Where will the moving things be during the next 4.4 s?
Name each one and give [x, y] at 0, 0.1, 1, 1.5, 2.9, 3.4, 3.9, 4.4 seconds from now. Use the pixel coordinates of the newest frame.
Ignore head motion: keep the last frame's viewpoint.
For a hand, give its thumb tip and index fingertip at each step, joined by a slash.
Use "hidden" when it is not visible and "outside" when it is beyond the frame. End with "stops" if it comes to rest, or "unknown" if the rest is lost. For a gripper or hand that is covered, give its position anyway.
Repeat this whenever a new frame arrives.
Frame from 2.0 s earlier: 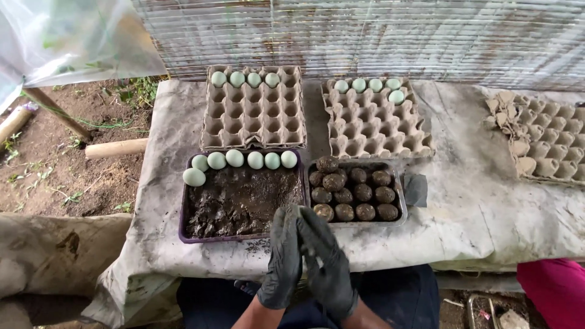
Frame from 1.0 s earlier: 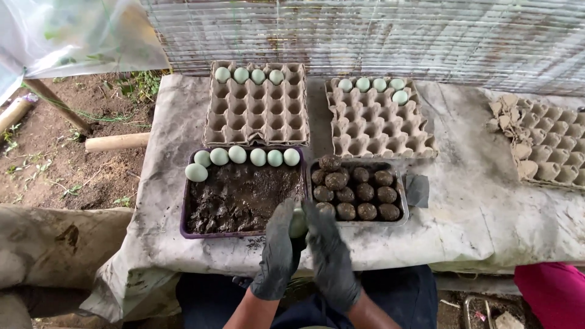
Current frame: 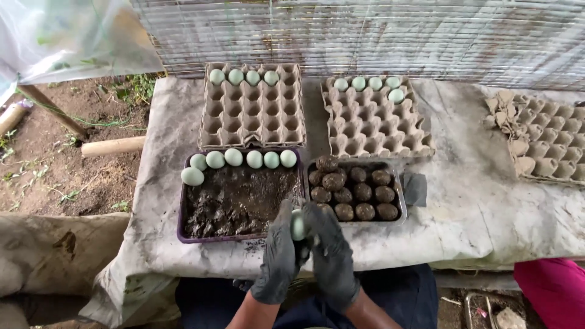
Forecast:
left hand: [284, 204]/[307, 224] [281, 205]/[299, 219] [281, 204]/[292, 214] [297, 216]/[295, 208] [288, 202]/[293, 209] [302, 208]/[305, 216] [300, 230]/[283, 207] [294, 226]/[289, 209]
right hand: [312, 236]/[307, 212] [306, 250]/[298, 223] [306, 243]/[299, 214] [306, 242]/[299, 215] [305, 237]/[303, 209] [311, 223]/[308, 200] [300, 237]/[296, 213] [322, 226]/[311, 202]

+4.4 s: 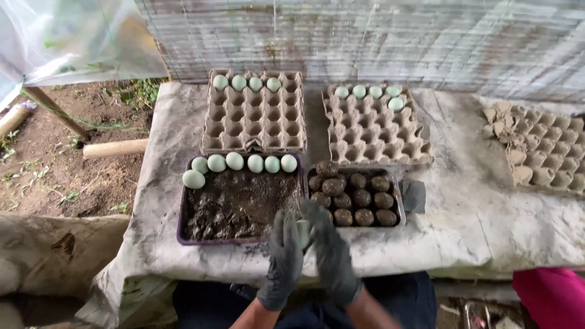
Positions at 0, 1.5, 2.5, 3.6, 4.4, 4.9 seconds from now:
pale green duck egg: [303, 233] [304, 228] [296, 217] hidden [294, 213] [300, 227]
small gray sandpaper piece: hidden hidden [299, 228] [288, 219] [296, 226] [307, 208]
left hand: [294, 230]/[289, 213] [296, 224]/[297, 217] [285, 204]/[295, 212] [283, 211]/[269, 186] [283, 211]/[291, 197] [294, 209]/[305, 210]
right hand: [321, 230]/[311, 207] [311, 230]/[301, 204] [308, 244]/[301, 215] [303, 240]/[293, 215] [302, 243]/[297, 216] [312, 222]/[308, 200]

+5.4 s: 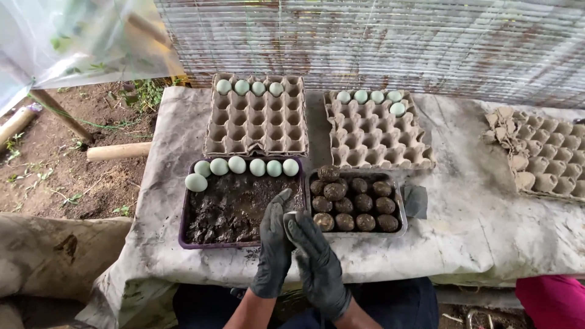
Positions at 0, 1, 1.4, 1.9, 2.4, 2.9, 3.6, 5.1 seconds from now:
pale green duck egg: [292, 220] [289, 220] [280, 221] [285, 225] [288, 222] [291, 220] [288, 223] [279, 210]
left hand: [279, 210]/[290, 192] [275, 205]/[285, 188] [272, 205]/[285, 203] [271, 209]/[290, 218] [286, 211]/[285, 187] [279, 203]/[297, 210] [274, 205]/[281, 188] [261, 189]/[283, 183]
right hand: [302, 245]/[290, 220] [296, 250]/[291, 222] [320, 229]/[312, 208] [296, 254]/[286, 223] [308, 234]/[294, 210] [317, 238]/[314, 208] [302, 244]/[294, 217] [325, 248]/[314, 223]

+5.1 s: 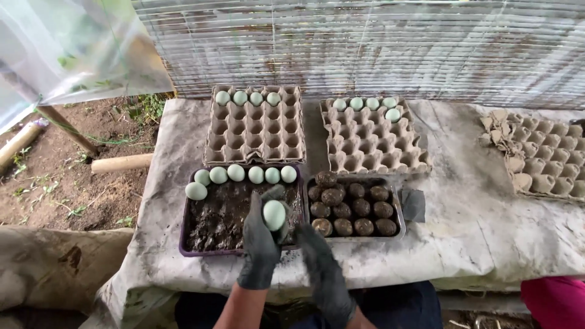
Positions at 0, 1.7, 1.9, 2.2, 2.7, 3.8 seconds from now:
pale green duck egg: [274, 215] [291, 219] [291, 218] [290, 217] [292, 223] [290, 224]
small gray sandpaper piece: hidden hidden hidden hidden [303, 219] [317, 212]
left hand: [256, 194]/[278, 188] [280, 204]/[295, 197] [283, 226]/[281, 209] [281, 212]/[285, 205] [281, 220]/[289, 209] [276, 202]/[297, 214]
right hand: [321, 251]/[310, 227] [333, 225]/[328, 205] [298, 241]/[293, 217] [306, 249]/[295, 225] [305, 234]/[299, 212] [320, 222]/[312, 215]

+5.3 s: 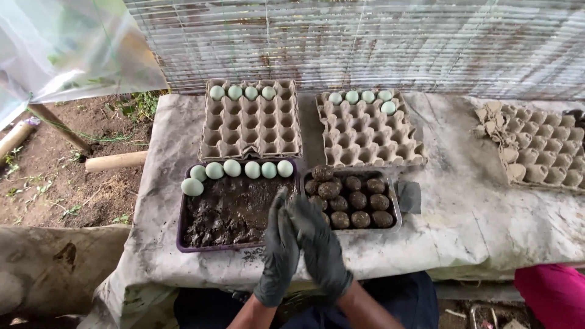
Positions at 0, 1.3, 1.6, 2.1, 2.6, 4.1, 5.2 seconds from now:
small gray sandpaper piece: hidden [300, 206] [302, 210] [307, 210] [313, 209] hidden hidden
left hand: [283, 214]/[281, 192] [273, 206]/[279, 189] [282, 212]/[292, 211] [270, 203]/[286, 210] [288, 215]/[282, 209] [269, 206]/[269, 188] [271, 204]/[271, 188]
right hand: [302, 236]/[292, 210] [308, 222]/[299, 205] [306, 227]/[300, 210] [294, 240]/[289, 214] [315, 216]/[306, 203] [292, 243]/[285, 216] [292, 237]/[283, 211]

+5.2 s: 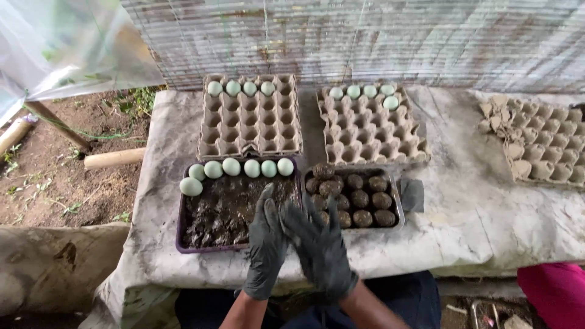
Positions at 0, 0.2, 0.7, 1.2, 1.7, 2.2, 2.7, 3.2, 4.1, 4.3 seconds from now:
pale green duck egg: hidden hidden [295, 230] [289, 223] [285, 219] [289, 226] stops
small gray sandpaper piece: hidden hidden [300, 216] [299, 215] [298, 213] [297, 211] [295, 211] [293, 210] [284, 222] [292, 207]
left hand: [271, 205]/[270, 188] [274, 205]/[282, 189] [281, 206]/[292, 191] [269, 206]/[287, 196] [269, 203]/[290, 196] [268, 206]/[283, 194] [267, 202]/[275, 188] [266, 209]/[272, 189] [268, 207]/[268, 188] [269, 208]/[274, 197]
right hand: [292, 239]/[283, 213] [296, 231]/[285, 211] [297, 228]/[290, 209] [299, 235]/[293, 208] [298, 239]/[295, 208] [301, 227]/[289, 203] [286, 245]/[278, 218] [302, 231]/[292, 212] [294, 244]/[285, 220] [305, 231]/[299, 216]

